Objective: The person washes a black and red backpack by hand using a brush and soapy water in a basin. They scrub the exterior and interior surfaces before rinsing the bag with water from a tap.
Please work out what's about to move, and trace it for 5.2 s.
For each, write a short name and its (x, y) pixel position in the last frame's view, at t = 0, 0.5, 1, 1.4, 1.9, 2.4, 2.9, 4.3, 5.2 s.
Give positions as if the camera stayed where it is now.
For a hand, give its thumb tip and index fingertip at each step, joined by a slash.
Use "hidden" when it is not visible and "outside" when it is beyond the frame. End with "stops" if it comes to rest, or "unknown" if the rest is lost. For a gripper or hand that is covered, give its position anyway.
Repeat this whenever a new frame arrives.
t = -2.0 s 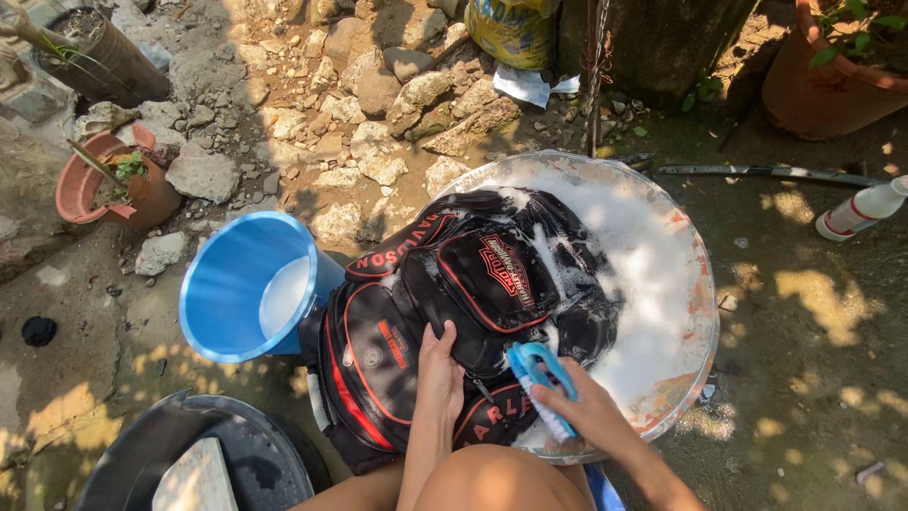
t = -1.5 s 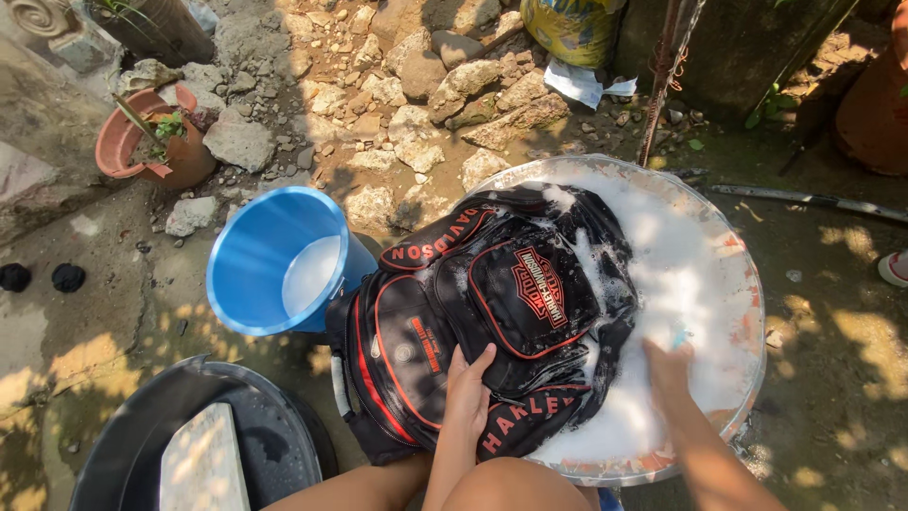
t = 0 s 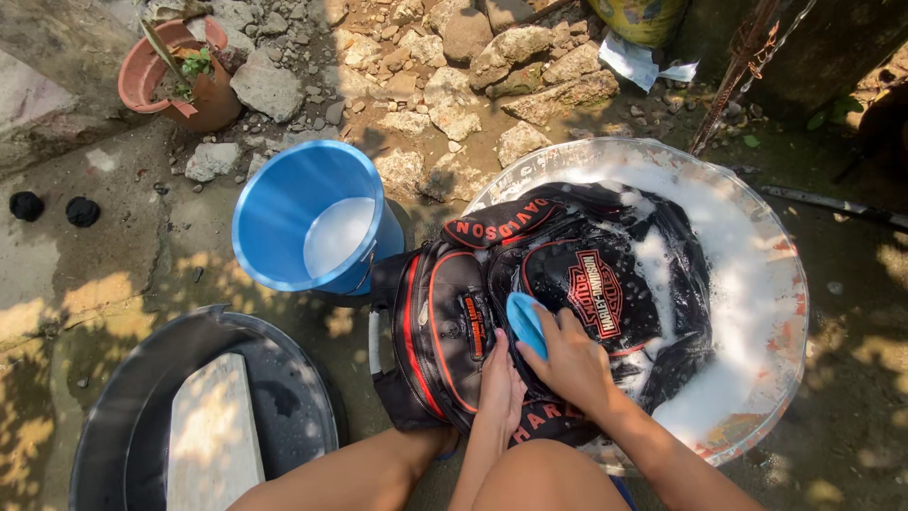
black and red backpack: (539, 312) (545, 309) (542, 311) (540, 303) (545, 303) (541, 310) (552, 312) (548, 304) (552, 297)
blue scrub brush: (528, 325) (575, 384) (600, 276) (630, 247) (582, 321) (626, 261) (584, 296) (641, 281) (742, 329)
left hand: (506, 335)/(526, 331) (524, 330)/(508, 326) (542, 269)/(525, 264) (566, 313)/(552, 310) (548, 301)/(535, 291) (537, 308)/(531, 310) (538, 302)/(531, 304) (538, 304)/(530, 307) (619, 305)/(627, 299)
right hand: (523, 351)/(538, 309) (570, 407)/(575, 355) (574, 306)/(594, 272) (607, 268)/(634, 248) (581, 339)/(595, 295) (614, 275)/(648, 255) (574, 317)/(595, 276) (630, 299)/(660, 269) (689, 328)/(743, 327)

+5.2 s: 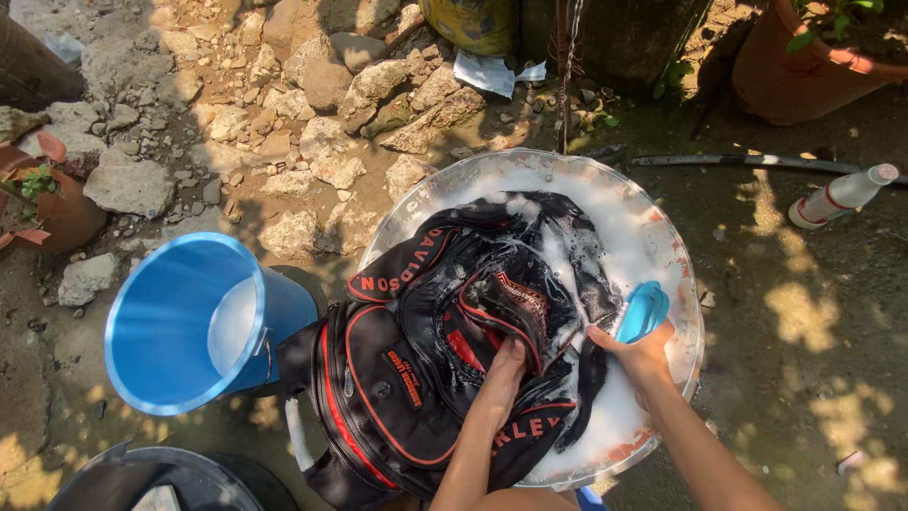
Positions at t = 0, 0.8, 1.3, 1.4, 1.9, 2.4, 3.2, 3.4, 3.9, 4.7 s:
black and red backpack: (454, 341) (475, 350) (486, 341) (484, 330) (465, 358) (431, 380) (443, 398) (443, 397) (436, 396) (440, 404)
blue scrub brush: (640, 314) (679, 308) (690, 322) (687, 317) (620, 330) (550, 316) (557, 349) (567, 394) (552, 401) (559, 329)
left hand: (514, 332)/(528, 319) (553, 338)/(533, 324) (527, 244)/(498, 258) (503, 239)/(464, 270) (429, 300)/(411, 350) (435, 325)/(424, 376) (438, 404)/(448, 431) (433, 406)/(444, 442) (413, 400)/(429, 442) (441, 405)/(453, 433)
right hand: (593, 328)/(643, 309) (649, 338)/(673, 295) (665, 321)/(680, 315) (676, 310)/(669, 310) (603, 341)/(641, 327) (559, 362)/(563, 314) (550, 370)/(575, 344) (560, 422)/(583, 381) (540, 421)/(566, 391) (554, 354)/(576, 330)

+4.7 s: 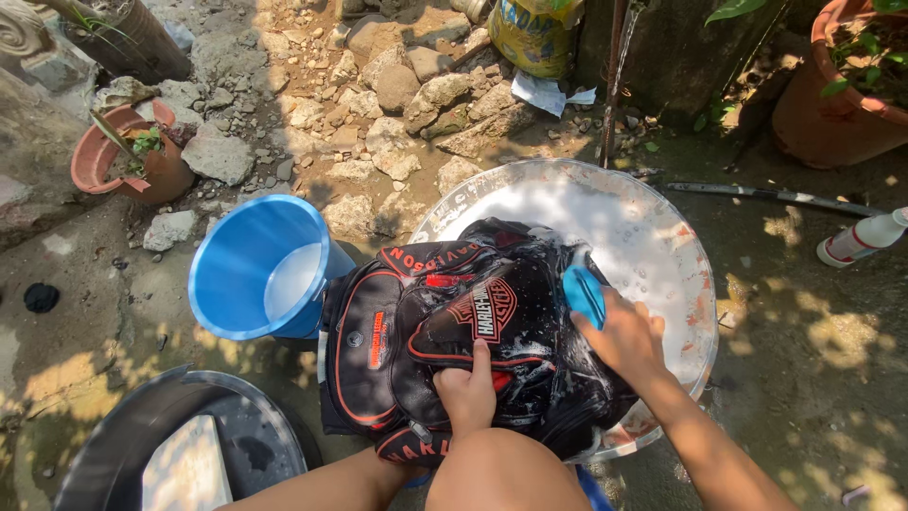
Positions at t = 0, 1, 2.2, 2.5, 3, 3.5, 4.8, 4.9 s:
black and red backpack: (475, 341) (481, 330) (545, 255) (541, 303) (567, 310) (533, 323) (472, 320) (484, 322)
blue scrub brush: (583, 298) (680, 316) (767, 212) (718, 259) (772, 327) (749, 306) (658, 312) (653, 312)
left hand: (477, 339)/(483, 369) (517, 245)/(500, 269) (359, 205)/(370, 205) (448, 254)/(397, 215) (631, 241)/(622, 223) (458, 341)/(416, 313) (378, 352)/(373, 335) (395, 361)/(389, 343)
right hand: (577, 317)/(597, 301) (654, 328)/(661, 316) (723, 243)/(727, 232) (677, 285)/(687, 264) (756, 335)/(742, 331) (716, 337)/(757, 315) (621, 326)/(623, 334) (657, 311)/(647, 311)

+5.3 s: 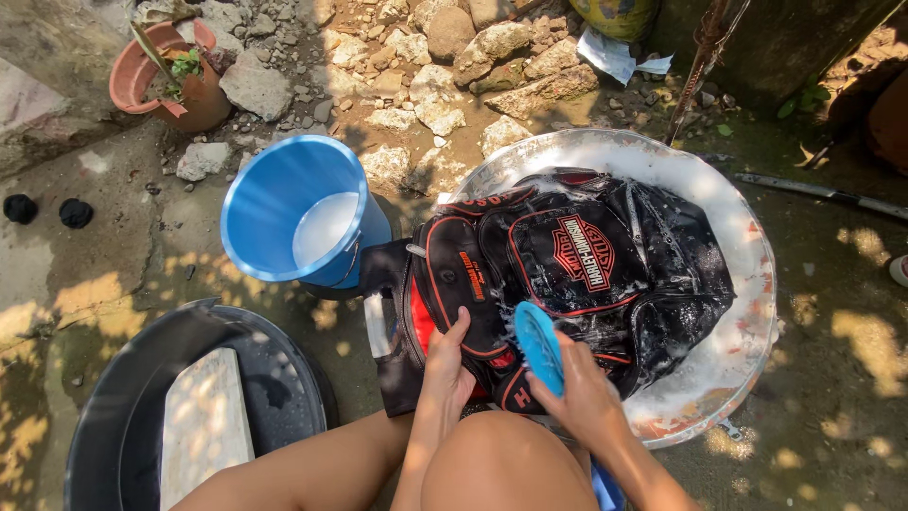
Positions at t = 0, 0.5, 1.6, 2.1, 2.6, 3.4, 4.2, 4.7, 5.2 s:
black and red backpack: (546, 288) (524, 307) (509, 291) (531, 290) (534, 304) (541, 305) (518, 293) (523, 290) (506, 291)
blue scrub brush: (538, 348) (601, 340) (677, 292) (710, 273) (561, 250) (544, 285) (690, 254) (419, 274) (404, 286)
left hand: (463, 309)/(472, 298) (455, 319)/(461, 305) (541, 283)/(506, 280) (507, 295)/(496, 299) (504, 313)/(499, 308) (514, 317)/(499, 312) (450, 338)/(427, 353) (425, 335)/(429, 325) (421, 346)/(420, 331)
right hand: (533, 376)/(557, 325) (578, 356)/(608, 345) (653, 306)/(690, 305) (685, 291)/(709, 274) (544, 271)/(565, 256) (540, 304)/(556, 265) (668, 263)/(693, 252) (412, 297)/(430, 257) (399, 308)/(413, 271)

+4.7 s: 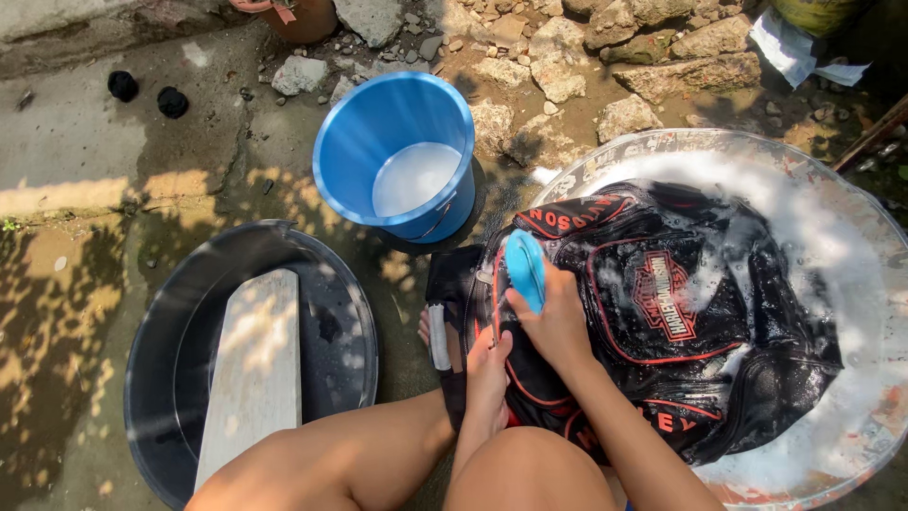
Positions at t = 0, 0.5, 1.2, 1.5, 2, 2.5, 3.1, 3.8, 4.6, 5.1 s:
black and red backpack: (636, 319) (617, 316) (611, 322) (629, 317) (627, 317) (624, 335) (611, 331) (635, 326) (639, 327) (650, 341)
blue scrub brush: (525, 271) (504, 279) (526, 385) (550, 257) (548, 267) (560, 348) (703, 341) (610, 262) (614, 319) (561, 278)
left hand: (509, 336)/(513, 324) (501, 345)/(502, 328) (508, 342)/(508, 328) (514, 341)/(509, 327) (517, 339)/(509, 325) (526, 343)/(515, 332) (653, 389)/(599, 319) (584, 394)/(601, 376) (544, 352)/(518, 322) (547, 355)/(522, 330)
right hand: (511, 294)/(542, 255) (493, 302)/(518, 265) (520, 411)/(536, 357) (535, 278)/(571, 264) (536, 285)/(568, 259) (548, 364)/(579, 340) (689, 350)/(712, 333) (599, 285)/(628, 242) (593, 343)/(620, 316) (553, 298)/(574, 262)

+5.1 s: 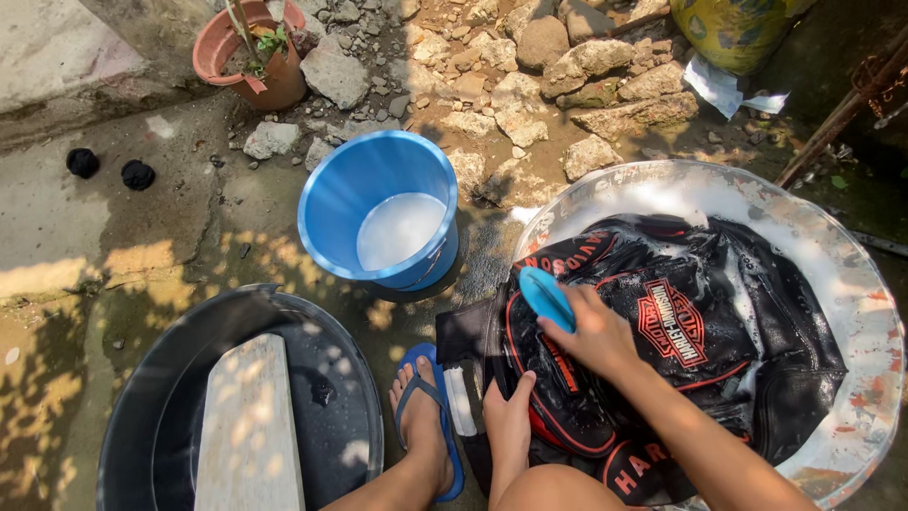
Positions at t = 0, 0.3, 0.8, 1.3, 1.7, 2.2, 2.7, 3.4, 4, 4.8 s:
black and red backpack: (641, 352) (645, 348) (637, 343) (643, 356) (658, 341) (650, 340) (706, 430) (598, 357) (576, 369) (565, 360)
blue scrub brush: (548, 301) (567, 320) (704, 288) (630, 340) (678, 312) (859, 411) outside (717, 390) (721, 366) (744, 398)
left hand: (546, 380)/(516, 358) (553, 379)/(525, 360) (562, 381)/(536, 363) (568, 382)/(542, 367) (570, 381)/(544, 368) (584, 377)/(582, 366) (652, 253)/(672, 239) (428, 364)/(455, 325) (455, 406)/(473, 378) (711, 377)/(662, 340)
right hand: (543, 322)/(557, 284) (569, 338)/(587, 299) (672, 314)/(689, 289) (641, 347)/(665, 317) (665, 333)/(693, 301) (873, 413)/(849, 403) outside (697, 389)/(714, 390) (702, 390)/(740, 357) (734, 398)/(750, 399)

